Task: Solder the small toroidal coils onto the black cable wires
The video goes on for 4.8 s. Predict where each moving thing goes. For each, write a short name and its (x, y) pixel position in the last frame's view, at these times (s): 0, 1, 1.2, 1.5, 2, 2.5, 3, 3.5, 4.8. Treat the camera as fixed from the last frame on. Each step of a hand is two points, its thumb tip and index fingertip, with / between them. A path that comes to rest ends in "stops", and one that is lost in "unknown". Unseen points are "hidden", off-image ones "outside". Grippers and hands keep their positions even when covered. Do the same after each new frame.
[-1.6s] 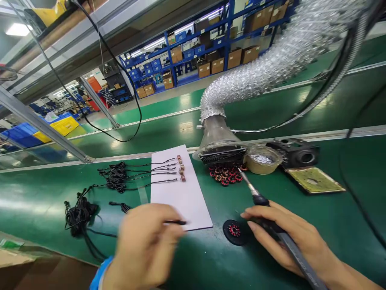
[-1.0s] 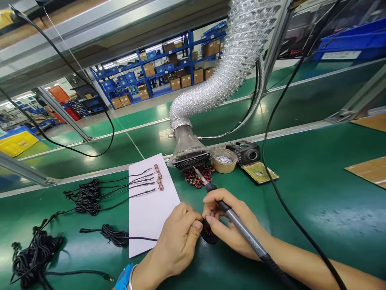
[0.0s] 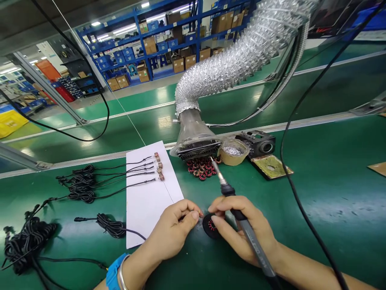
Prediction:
soldering iron: (244, 224) (220, 242) (231, 227) (234, 229) (230, 241) (294, 256) (307, 254) (302, 254) (296, 261)
bundled black cable: (112, 226) (113, 227) (113, 226) (114, 224) (115, 224) (116, 225) (118, 223) stops
left hand: (201, 211)/(201, 218) (198, 230)/(201, 239) (204, 225)/(204, 232) (202, 222)/(200, 235) (200, 226)/(203, 230) (200, 220)/(202, 226) (202, 219)/(204, 227) (202, 220)/(204, 228) (205, 220)/(207, 230)
right hand: (216, 218)/(216, 211) (204, 231)/(194, 231) (212, 219)/(205, 220) (212, 220)/(208, 223) (216, 231)/(201, 230) (258, 237)/(250, 212) (260, 236)/(252, 230) (254, 235)/(246, 228) (257, 238)/(249, 217)

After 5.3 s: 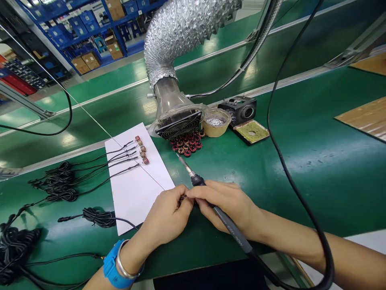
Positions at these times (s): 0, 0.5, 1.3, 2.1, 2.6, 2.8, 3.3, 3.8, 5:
soldering iron: (218, 211) (218, 209) (274, 222) (300, 229) (297, 235) (303, 240) (306, 239) (230, 209) (227, 216)
left hand: (191, 197)/(191, 208) (192, 197)/(193, 205) (194, 204)/(194, 213) (194, 201)/(195, 210) (195, 201)/(196, 210) (195, 201)/(196, 210) (195, 202)/(196, 210) (194, 197)/(192, 211) (198, 197)/(195, 212)
right hand: (205, 198)/(189, 197) (204, 201)/(190, 196) (239, 198)/(235, 183) (251, 219)/(239, 212) (253, 227)/(239, 218) (259, 232)/(243, 221) (262, 230)/(247, 218) (209, 198)/(197, 197) (208, 201)/(195, 198)

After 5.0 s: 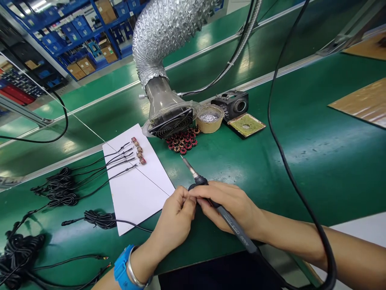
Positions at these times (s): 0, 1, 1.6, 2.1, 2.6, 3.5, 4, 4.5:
soldering iron: (222, 211) (287, 193) (285, 197) (289, 206) (295, 206) (234, 186) (222, 199) (213, 179)
bundled black cable: (101, 219) (105, 216) (108, 214) (109, 214) (109, 215) (102, 218) (100, 219) (92, 221)
left hand: (194, 194)/(192, 209) (195, 188)/(193, 196) (196, 188)/(194, 197) (197, 188)/(195, 198) (197, 188)/(195, 197) (197, 200)/(193, 192) (194, 203)/(194, 192) (181, 192)/(183, 191)
right hand: (203, 197)/(190, 195) (245, 190)/(237, 185) (246, 194)/(236, 189) (250, 199)/(237, 193) (252, 199)/(239, 193) (213, 182)/(206, 177) (206, 194)/(199, 192) (197, 197)/(188, 177)

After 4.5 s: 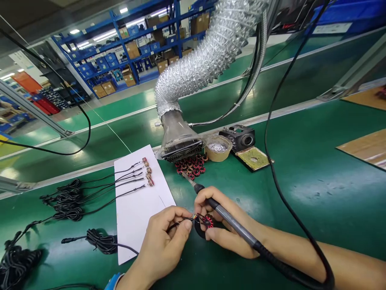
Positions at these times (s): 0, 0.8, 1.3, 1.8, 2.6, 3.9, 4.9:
soldering iron: (223, 213) (225, 219) (229, 220) (225, 224) (224, 223) (236, 224) (217, 214)
bundled black cable: (103, 241) (101, 244) (104, 241) (106, 238) (106, 238) (99, 241) (85, 267)
red toroidal coil: (207, 222) (206, 231) (209, 236) (212, 240) (213, 231) (212, 221) hidden
left hand: (190, 221)/(192, 220) (192, 223)/(195, 229) (195, 225)/(197, 233) (192, 231)/(199, 234) (195, 232)/(199, 233) (193, 230)/(199, 229) (95, 256)/(105, 245)
right hand: (206, 230)/(198, 206) (205, 222)/(196, 211) (207, 227)/(197, 211) (208, 232)/(194, 216) (208, 240)/(195, 216) (208, 226)/(203, 213) (204, 219)/(197, 212)

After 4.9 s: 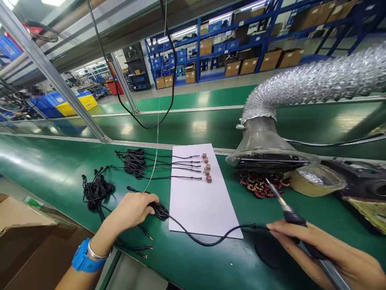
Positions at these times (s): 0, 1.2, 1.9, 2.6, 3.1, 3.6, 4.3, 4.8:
soldering iron: (311, 244) (213, 195) (209, 192) (255, 219) (374, 257) outside (319, 268) (335, 276)
bundled black cable: (158, 209) (135, 169) (135, 169) (134, 169) (136, 166) stops
red toroidal coil: hidden hidden hidden hidden hidden (247, 189) (271, 241) (273, 250)
left hand: (150, 207)/(156, 204) (126, 163)/(130, 161) (186, 182)/(189, 181) (189, 183)/(191, 180) (243, 187)/(236, 173) (250, 195)/(245, 188) (266, 247)/(278, 244) (268, 261)/(254, 247)
right hand: (282, 238)/(274, 227) (204, 184)/(196, 180) (205, 183)/(196, 179) (234, 200)/(225, 195) (326, 227)/(324, 220) (359, 234)/(350, 227) (303, 266)/(289, 242) (303, 265)/(297, 251)

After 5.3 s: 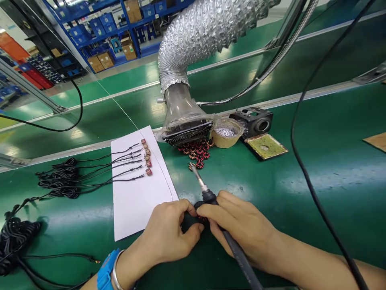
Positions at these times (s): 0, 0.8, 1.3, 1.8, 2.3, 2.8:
soldering iron: (228, 236) (233, 219) (232, 223) (237, 215) (235, 214) (233, 215)
round black pad: (201, 214) (202, 216) (203, 215) (208, 213) stops
red toroidal coil: (202, 219) (203, 216) (206, 216) (206, 215) (205, 214) (210, 215)
left hand: (197, 226)/(191, 225) (198, 222)/(200, 214) (194, 210)/(197, 213) (194, 215)/(195, 211) (201, 219)/(199, 229) (197, 215)/(198, 214)
right hand: (213, 216)/(198, 215) (224, 215)/(206, 210) (215, 211)/(204, 208) (226, 212)/(209, 201) (225, 210)/(210, 200) (221, 211)/(207, 204)

